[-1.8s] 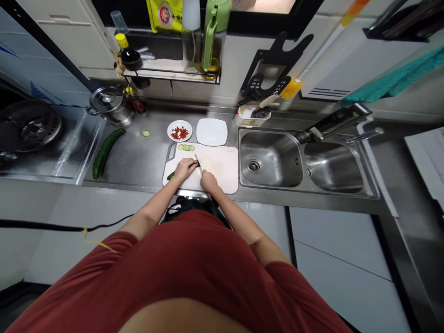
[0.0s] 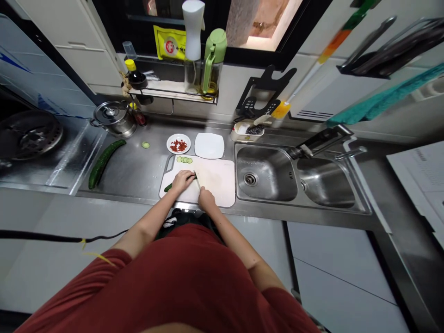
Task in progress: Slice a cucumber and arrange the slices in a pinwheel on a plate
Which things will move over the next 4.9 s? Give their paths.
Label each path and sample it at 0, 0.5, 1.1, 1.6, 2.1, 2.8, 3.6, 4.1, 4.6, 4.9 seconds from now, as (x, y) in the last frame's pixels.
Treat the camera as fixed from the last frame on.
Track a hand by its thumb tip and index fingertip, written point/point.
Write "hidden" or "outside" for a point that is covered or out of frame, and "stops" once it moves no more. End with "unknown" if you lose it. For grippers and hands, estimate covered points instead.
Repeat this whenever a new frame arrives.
kitchen knife with black handle: (199, 184) (198, 181) (198, 182) (197, 180) (199, 185) (198, 180) (202, 191) (214, 182) (218, 183) (218, 185)
left hand: (193, 177)/(195, 175) (193, 177)/(195, 175) (193, 177)/(195, 175) (193, 177)/(195, 176) (193, 177)/(195, 175) (193, 177)/(195, 175) (193, 177)/(195, 174) (191, 170)/(192, 168) (204, 174)/(205, 170) (206, 178)/(206, 176)
right hand: (204, 195)/(201, 193) (202, 193)/(200, 189) (203, 194)/(200, 190) (201, 191)/(199, 187) (203, 197)/(201, 193) (202, 192)/(200, 188) (207, 201)/(206, 197) (222, 190)/(218, 183) stops

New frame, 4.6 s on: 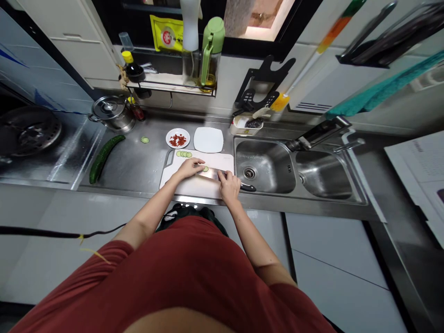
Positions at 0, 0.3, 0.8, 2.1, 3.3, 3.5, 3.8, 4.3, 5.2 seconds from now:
kitchen knife with black handle: (218, 176) (218, 178) (218, 180) (219, 181) (211, 169) (210, 167) (205, 165) (200, 170) (198, 171)
thin round cucumber slice: (205, 169) (206, 172) (202, 164) (192, 155) stops
left hand: (204, 167)/(205, 164) (206, 171)/(206, 170) (200, 165)/(199, 164) (189, 155)/(191, 154) (181, 165)/(183, 164) (186, 168)/(188, 167) (190, 170)/(192, 169) stops
right hand: (223, 180)/(219, 172) (222, 182)/(218, 174) (224, 186)/(221, 177) (226, 187)/(223, 179) (218, 179)/(216, 167) (213, 174)/(210, 167) (207, 173)/(205, 169) (202, 178)/(201, 177) (201, 179)/(200, 178)

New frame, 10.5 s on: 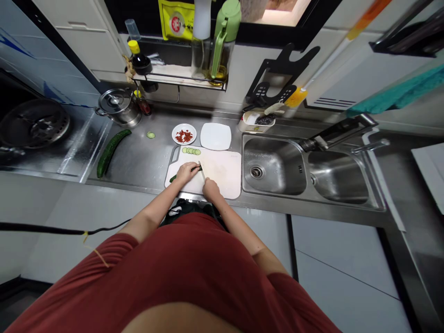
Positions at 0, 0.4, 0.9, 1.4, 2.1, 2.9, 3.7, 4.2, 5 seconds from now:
kitchen knife with black handle: (204, 177) (202, 171) (202, 172) (203, 172) (203, 174) (204, 176) (204, 179) (207, 183) (218, 178)
right hand: (207, 186)/(205, 183) (206, 180)/(203, 178) (206, 183)/(204, 180) (205, 182)/(204, 180) (206, 184)/(204, 181) (206, 186)/(205, 184) (207, 189)/(206, 186) (211, 192)/(210, 190) (223, 184)/(221, 176)

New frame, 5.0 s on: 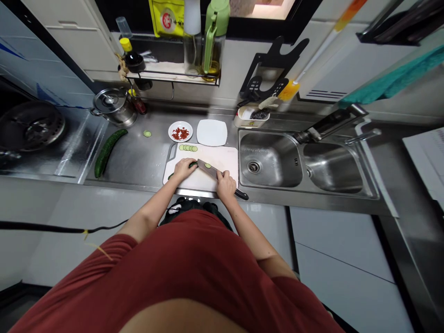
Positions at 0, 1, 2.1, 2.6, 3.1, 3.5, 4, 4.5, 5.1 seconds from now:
thin round cucumber slice: (207, 165) (208, 167) (196, 149) stops
left hand: (196, 166)/(197, 162) (208, 166)/(209, 165) (193, 150)/(194, 147) (194, 149)/(197, 147) (195, 149)/(197, 148) (197, 150)/(198, 149) (180, 145)/(179, 142) (182, 157)/(183, 155) (194, 164)/(195, 163)
right hand: (220, 179)/(218, 172) (221, 179)/(218, 172) (227, 181)/(225, 173) (227, 181)/(225, 173) (227, 181)/(225, 174) (227, 181)/(225, 173) (226, 177)/(226, 172) (220, 175)/(219, 171) (210, 173)/(210, 175)

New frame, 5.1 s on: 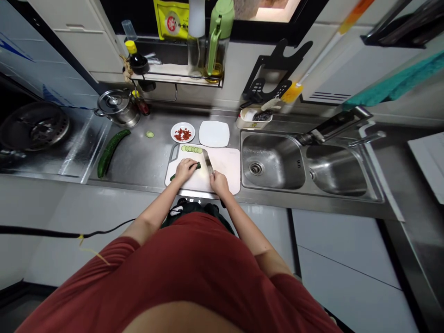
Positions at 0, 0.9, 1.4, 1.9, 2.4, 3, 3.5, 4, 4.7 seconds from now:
kitchen knife with black handle: (211, 170) (204, 169) (206, 176) (204, 170) (201, 165) (202, 167) (204, 173) (202, 168) (204, 174)

